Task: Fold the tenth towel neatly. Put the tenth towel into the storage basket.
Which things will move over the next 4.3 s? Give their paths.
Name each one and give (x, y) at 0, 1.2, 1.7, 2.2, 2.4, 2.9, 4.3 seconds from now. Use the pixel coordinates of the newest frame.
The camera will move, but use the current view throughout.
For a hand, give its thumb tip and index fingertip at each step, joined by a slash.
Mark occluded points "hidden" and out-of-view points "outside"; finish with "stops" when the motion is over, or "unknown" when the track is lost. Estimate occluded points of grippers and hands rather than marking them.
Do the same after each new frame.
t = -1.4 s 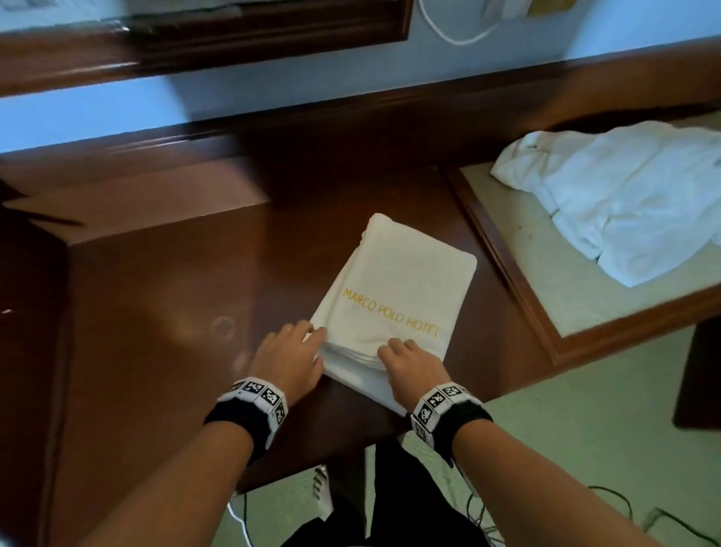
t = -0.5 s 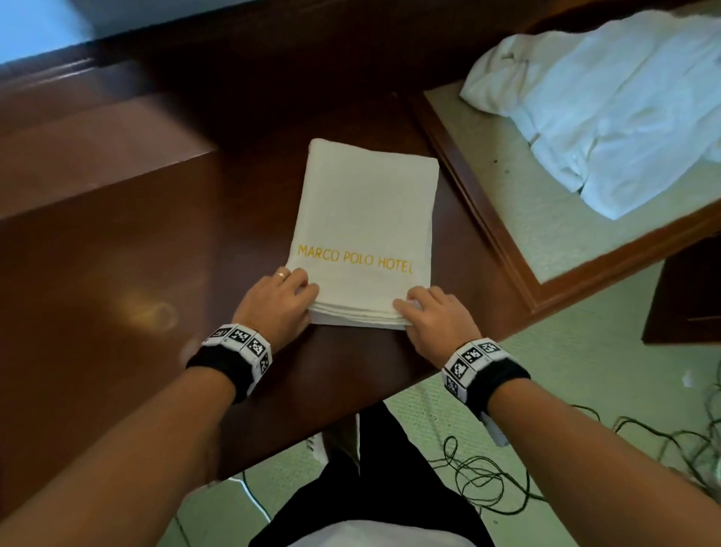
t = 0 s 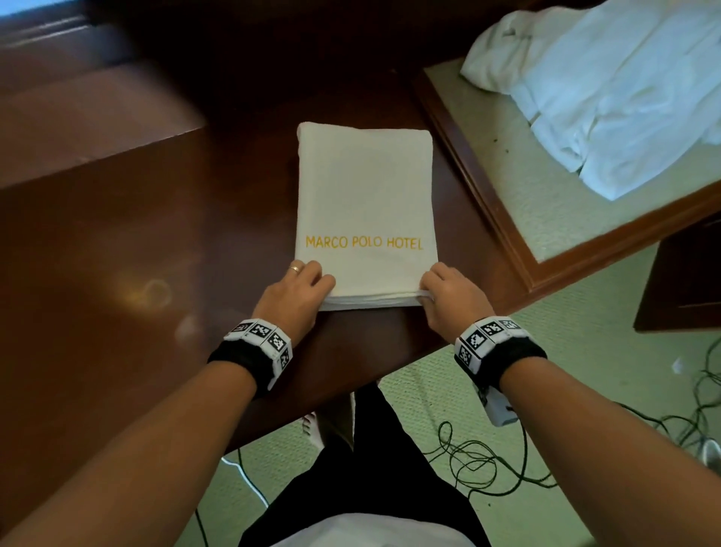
white hotel towel with gold lettering: (365, 214) (375, 219) (375, 230) (409, 222) (498, 181) outside outside
left hand: (304, 310)/(318, 293) (352, 209)/(323, 168) (360, 262)/(333, 264) (384, 225)/(355, 211) (502, 215)/(456, 166) outside outside
right hand: (426, 302)/(427, 293) (403, 200)/(412, 167) (404, 258)/(433, 254) (451, 234)/(475, 232) (557, 195)/(579, 197) outside outside

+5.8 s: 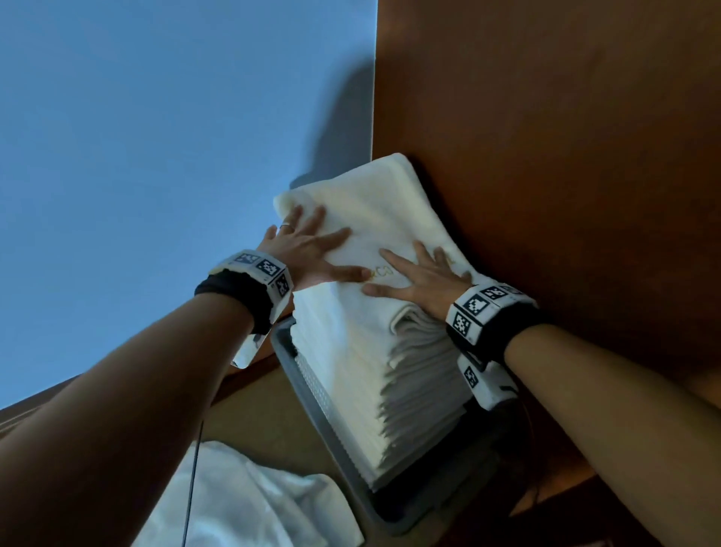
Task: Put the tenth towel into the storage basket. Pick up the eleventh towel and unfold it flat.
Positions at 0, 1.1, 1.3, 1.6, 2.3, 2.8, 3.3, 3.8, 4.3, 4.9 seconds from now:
white hotel towel with gold lettering: (377, 231) (337, 216) stops
white hotel towel with gold lettering: (208, 508) (208, 508) (208, 508) (208, 508) outside outside outside outside outside outside
left hand: (370, 274)/(349, 224) (31, 540)/(36, 517) outside outside outside outside unknown
right hand: (367, 290)/(382, 248) (304, 376)/(320, 355) (177, 500)/(195, 511) outside (104, 532)/(102, 543) outside unknown

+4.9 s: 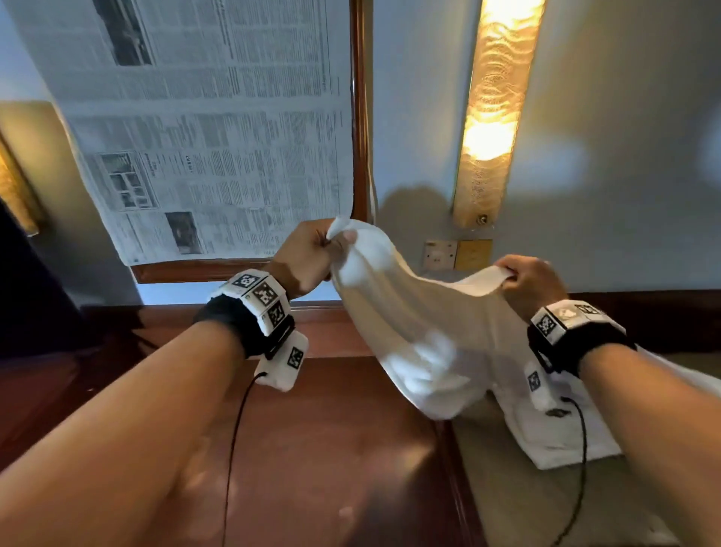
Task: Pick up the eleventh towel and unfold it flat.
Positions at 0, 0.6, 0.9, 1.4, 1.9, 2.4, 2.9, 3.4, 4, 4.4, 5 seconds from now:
white hotel towel with gold lettering: (456, 344) (426, 377) (443, 379) (507, 393) (461, 431) outside outside outside outside hidden hidden
left hand: (352, 231)/(362, 251) (425, 240)/(431, 259) (418, 247)/(427, 268) (481, 243)/(495, 273) (440, 280)/(451, 319) (265, 293)/(275, 353) outside outside outside unknown
right hand: (503, 281)/(489, 278) (461, 307)/(471, 319) (534, 332)/(532, 346) (499, 290)/(521, 297) (494, 325)/(469, 315) (376, 430)/(394, 441) outside outside outside outside unknown

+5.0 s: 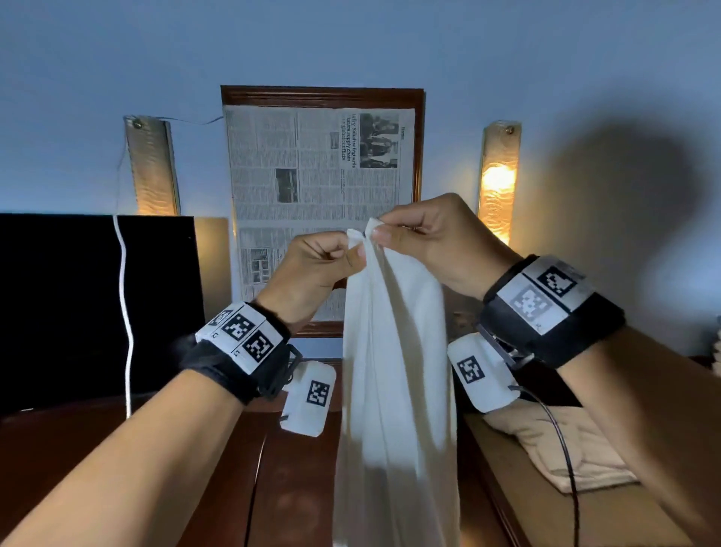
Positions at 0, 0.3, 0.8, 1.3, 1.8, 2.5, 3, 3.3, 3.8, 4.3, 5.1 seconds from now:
white hotel towel with gold lettering: (397, 400) (385, 407) (373, 470) (412, 473) (392, 468) (396, 493) (413, 488) (393, 478) (358, 485) (389, 483) (475, 431)
left hand: (374, 244)/(370, 263) (385, 257)/(384, 258) (368, 318)/(376, 329) (383, 319)/(377, 332) (347, 331)/(358, 333) (370, 350)/(377, 361) (410, 367)/(407, 379) (377, 347)/(374, 358) (344, 333)/(331, 347) (410, 373)/(416, 376) (437, 365)/(434, 380)
right hand: (377, 230)/(367, 229) (377, 245)/(361, 241) (369, 305)/(374, 310) (408, 322)/(412, 342) (444, 465)/(465, 475) (522, 523)/(521, 524) (414, 402)/(414, 416) (428, 497)/(445, 513) outside (411, 388)/(407, 372) (453, 286)/(446, 288)

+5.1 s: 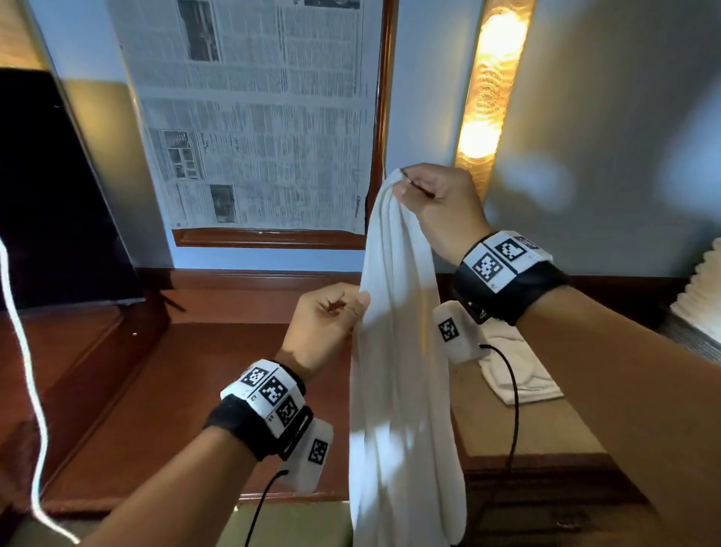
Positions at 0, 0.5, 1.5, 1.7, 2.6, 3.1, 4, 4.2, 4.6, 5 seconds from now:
white hotel towel with gold lettering: (402, 378) (409, 379) (407, 387) (401, 390) (281, 500) (238, 471) outside outside outside (255, 532)
left hand: (366, 294)/(364, 312) (376, 297)/(388, 299) (369, 335)/(367, 344) (362, 346)/(353, 332) (301, 338)/(303, 343) (172, 488)/(171, 485) (128, 459)/(117, 460) (106, 447)/(112, 452) (25, 498)/(36, 495) outside/(28, 465)
right hand: (399, 185)/(387, 187) (438, 177)/(438, 195) (428, 179)/(427, 196) (432, 185)/(425, 194) (311, 374)/(322, 392) (292, 273)/(283, 275) (400, 398)/(397, 397) (407, 442)/(403, 442) (477, 496)/(471, 487) (490, 454)/(481, 440)

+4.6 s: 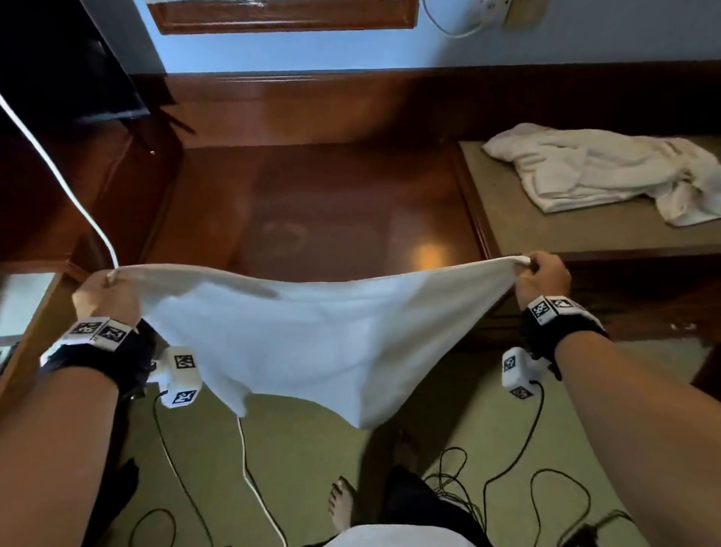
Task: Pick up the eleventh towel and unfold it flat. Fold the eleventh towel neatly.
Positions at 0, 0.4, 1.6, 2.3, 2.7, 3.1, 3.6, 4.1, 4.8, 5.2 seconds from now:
white hotel towel with gold lettering: (327, 333) (329, 298) (340, 223) (332, 205) (334, 214) (332, 207) (330, 198) (325, 205) (332, 216) (334, 214)
left hand: (122, 276)/(130, 277) (73, 261)/(109, 257) (281, 195)/(265, 182) (294, 229)/(278, 216) (294, 218)/(282, 198) (293, 243)/(276, 228) (296, 230)/(278, 214) (270, 272)/(252, 256) (239, 319)/(264, 289) (231, 288)/(237, 292)
right hand: (526, 270)/(519, 265) (551, 231)/(541, 221) (410, 183)/(417, 177) (396, 223)/(408, 208) (393, 209)/(406, 193) (395, 237)/(405, 219) (392, 228)/(407, 211) (413, 259)/(429, 240) (451, 288)/(429, 270) (447, 273)/(444, 277)

